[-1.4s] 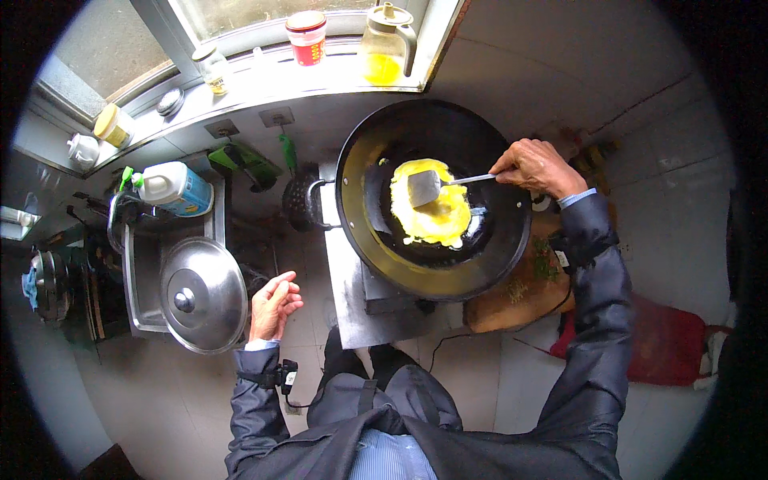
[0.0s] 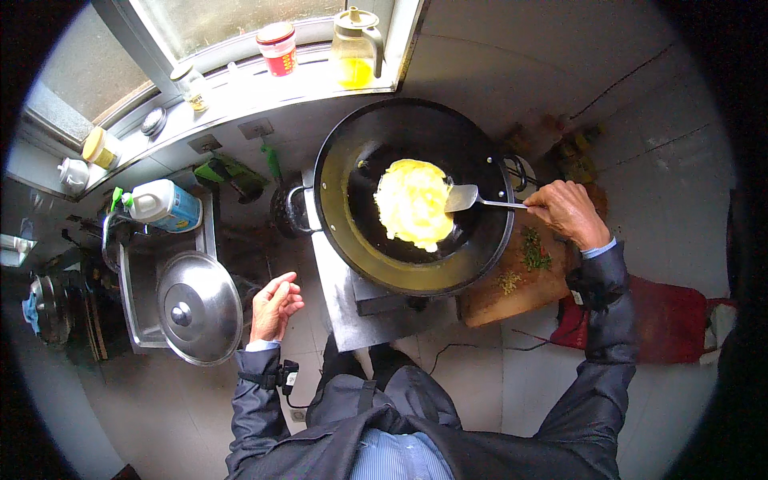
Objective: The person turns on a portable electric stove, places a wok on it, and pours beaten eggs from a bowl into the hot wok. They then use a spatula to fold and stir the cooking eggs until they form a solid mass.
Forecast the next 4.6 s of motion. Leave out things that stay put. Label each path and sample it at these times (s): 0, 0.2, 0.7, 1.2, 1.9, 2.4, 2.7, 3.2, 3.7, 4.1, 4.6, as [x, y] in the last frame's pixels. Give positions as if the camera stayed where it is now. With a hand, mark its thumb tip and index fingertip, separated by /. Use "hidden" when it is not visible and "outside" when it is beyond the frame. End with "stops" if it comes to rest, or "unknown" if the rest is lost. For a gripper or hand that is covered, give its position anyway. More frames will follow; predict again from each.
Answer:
metal spatula: [486, 202] [488, 197] [482, 205] [448, 186] [483, 187] [487, 187] [486, 191] [468, 194] [457, 194] [460, 179] [504, 190]
right hand: [534, 209]/[533, 201] [535, 210]/[536, 203] [531, 204]/[529, 196] [499, 188]/[497, 180] [529, 190]/[526, 182] [534, 187]/[533, 182] [533, 192]/[532, 186] [515, 199]/[516, 192] [503, 196]/[501, 189] [509, 186]/[509, 180] [551, 197]/[551, 189]

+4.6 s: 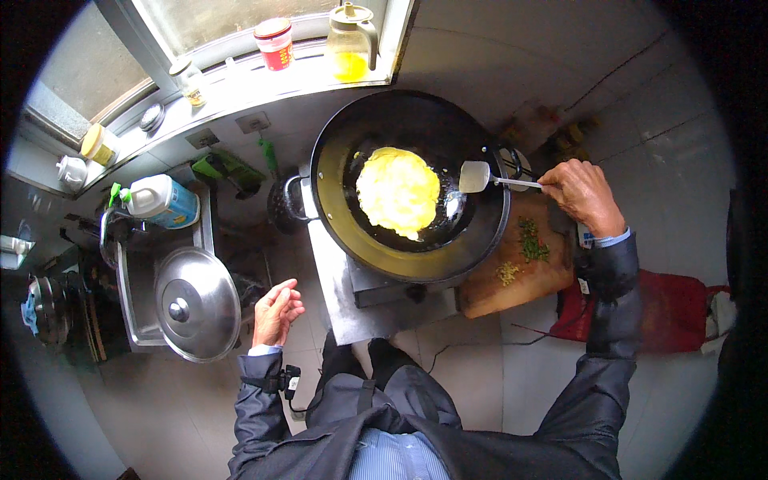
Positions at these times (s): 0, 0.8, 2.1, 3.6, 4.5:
metal spatula: [500, 181] [476, 189] [455, 132] [454, 187] [449, 183]
yellow egg omelette: [397, 192] [397, 192] [397, 192] [402, 197] [395, 175]
right hand: [548, 188]/[547, 180] [524, 194]/[525, 188] [497, 125]/[500, 126] [498, 175]/[502, 175] [490, 201]/[493, 199]

